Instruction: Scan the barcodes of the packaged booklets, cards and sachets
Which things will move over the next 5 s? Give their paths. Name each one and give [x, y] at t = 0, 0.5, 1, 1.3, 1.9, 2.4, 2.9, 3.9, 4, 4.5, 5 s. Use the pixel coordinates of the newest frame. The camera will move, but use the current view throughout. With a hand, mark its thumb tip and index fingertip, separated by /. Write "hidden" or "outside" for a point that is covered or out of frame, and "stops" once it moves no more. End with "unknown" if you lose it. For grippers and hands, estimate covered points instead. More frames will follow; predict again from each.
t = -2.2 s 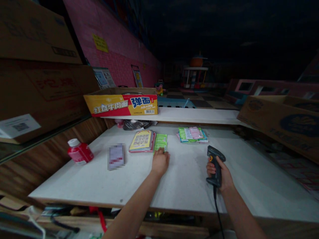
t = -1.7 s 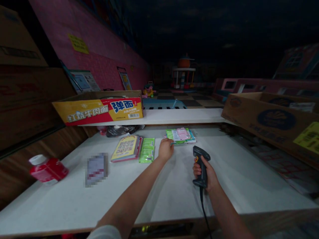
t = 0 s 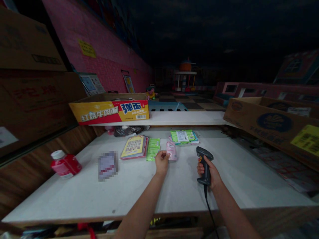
black handheld barcode scanner: [205, 163] [198, 172] [201, 166] [209, 162] [207, 163] stops
pink sachet: [171, 150] [169, 148] [170, 148] [169, 148] [153, 140] stops
left hand: [170, 153]/[168, 154] [168, 151]/[166, 153] [168, 151]/[166, 154] [168, 152]/[166, 152] [152, 142]/[153, 140] [158, 152]/[158, 148] [159, 152]/[158, 146] [177, 141]/[175, 142] [177, 142]/[176, 142] [179, 140]/[178, 142] [179, 137]/[178, 140]
right hand: [202, 156]/[200, 160] [190, 165]/[192, 171] [195, 158]/[195, 164] [208, 157]/[205, 160] [206, 157]/[203, 160] stops

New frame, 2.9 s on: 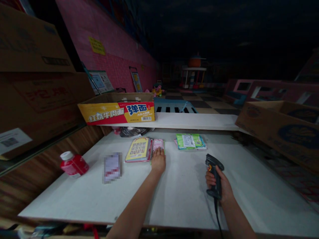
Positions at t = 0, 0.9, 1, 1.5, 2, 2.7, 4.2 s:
black handheld barcode scanner: [215, 173] [215, 172] [215, 172] [215, 172] [215, 172] [209, 175] [218, 176]
silver-white sachet: [188, 141] [188, 141] [188, 141] [189, 140] [190, 139] [180, 160] [162, 158]
left hand: [164, 156]/[163, 150] [183, 146]/[180, 146] [183, 146]/[181, 146] [185, 144]/[184, 147] [186, 142]/[184, 145] [171, 155]/[169, 158] [160, 165]/[158, 159]
right hand: [214, 167]/[211, 169] [214, 165]/[210, 168] [214, 165]/[210, 168] [214, 165]/[210, 168] [214, 165]/[210, 168] [205, 167]/[202, 173] [217, 170]/[214, 172]

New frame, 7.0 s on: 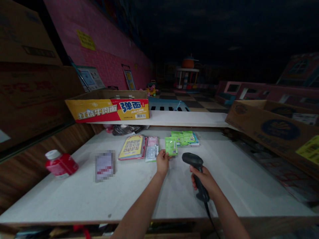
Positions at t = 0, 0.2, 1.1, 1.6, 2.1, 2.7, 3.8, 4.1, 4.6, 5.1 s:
black handheld barcode scanner: [196, 172] [198, 167] [206, 165] [206, 165] [206, 165] [206, 165] [205, 164] [204, 165] [196, 171] [195, 170]
green sachet: [171, 147] [171, 146] [154, 140] [158, 143] [155, 141] stops
green sachet: [177, 137] [177, 137] [177, 137] [177, 137] [177, 137] [177, 137] [167, 135] [172, 147] [168, 146] [169, 146]
left hand: [169, 153]/[168, 154] [169, 152]/[169, 153] [152, 142]/[153, 142] [151, 143]/[151, 142] [161, 151]/[160, 145] [163, 150]/[158, 143] [170, 137]/[169, 137] [170, 153]/[171, 155] stops
right hand: [189, 166]/[191, 170] [193, 160]/[193, 165] [204, 159]/[202, 161] [204, 159]/[202, 161] [204, 159]/[202, 161] [204, 159]/[202, 161] [203, 157]/[200, 159] [202, 157]/[198, 159] [189, 166]/[191, 169] [188, 164]/[190, 168]

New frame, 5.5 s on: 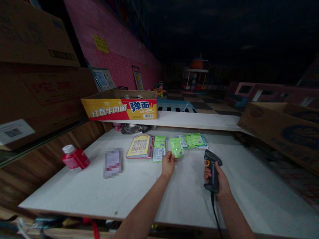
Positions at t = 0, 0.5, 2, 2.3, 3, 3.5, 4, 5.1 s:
black handheld barcode scanner: [213, 168] [214, 167] [215, 166] [214, 165] [214, 164] [213, 166] [208, 176] [212, 164]
green sachet: [176, 147] [162, 152] stops
green sachet: [195, 140] [195, 140] [195, 140] [195, 140] [195, 136] [179, 150] stops
left hand: [176, 154]/[177, 153] [160, 151]/[159, 149] [186, 147]/[188, 144] [197, 138]/[190, 137] [195, 138]/[193, 139] [177, 155]/[176, 157] stops
right hand: [213, 160]/[207, 161] [215, 161]/[209, 162] [216, 159]/[210, 160] [216, 158]/[210, 159] [215, 158]/[210, 159] [213, 159]/[207, 162] [199, 171]/[203, 170] [213, 162]/[207, 159]

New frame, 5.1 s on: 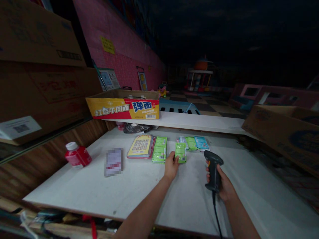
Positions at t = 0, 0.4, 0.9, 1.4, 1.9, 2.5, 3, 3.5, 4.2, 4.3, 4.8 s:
black handheld barcode scanner: [213, 168] [215, 167] [215, 168] [215, 168] [221, 167] [220, 166] [217, 166] [210, 168] [207, 183] [207, 183] [210, 175]
green sachet: [181, 153] [166, 139] [163, 143] [161, 141] stops
blue sachet: [201, 143] [201, 143] [201, 143] [201, 143] [201, 143] [200, 140] [185, 151] [182, 153] stops
left hand: [178, 158]/[178, 159] [163, 144]/[160, 140] [158, 143]/[158, 141] [169, 151]/[167, 145] [194, 143]/[192, 140] [200, 141]/[193, 137] [184, 153]/[180, 150] [181, 155]/[178, 153] stops
right hand: [215, 166]/[209, 163] [217, 164]/[210, 163] [216, 164]/[210, 163] [216, 163]/[209, 162] [222, 162]/[216, 160] [222, 162]/[215, 160] [220, 161]/[213, 160] [206, 168]/[207, 164] [197, 177]/[203, 177] [197, 176]/[203, 177] [204, 168]/[204, 167]

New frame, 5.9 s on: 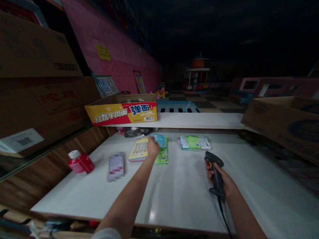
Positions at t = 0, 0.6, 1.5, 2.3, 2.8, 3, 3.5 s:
black handheld barcode scanner: [216, 170] [216, 170] [214, 168] [213, 170] [211, 180] [211, 180] [212, 169]
green sachet: [193, 142] [193, 142] [193, 138] [180, 153] stops
left hand: [155, 142]/[155, 139] [167, 152]/[167, 146] [198, 142]/[188, 138] [178, 156]/[177, 156] stops
right hand: [211, 164]/[208, 162] [211, 164]/[208, 162] [210, 160]/[207, 161] [208, 165]/[207, 163] [201, 175]/[206, 175] [202, 175]/[206, 175] [207, 163]/[204, 162]

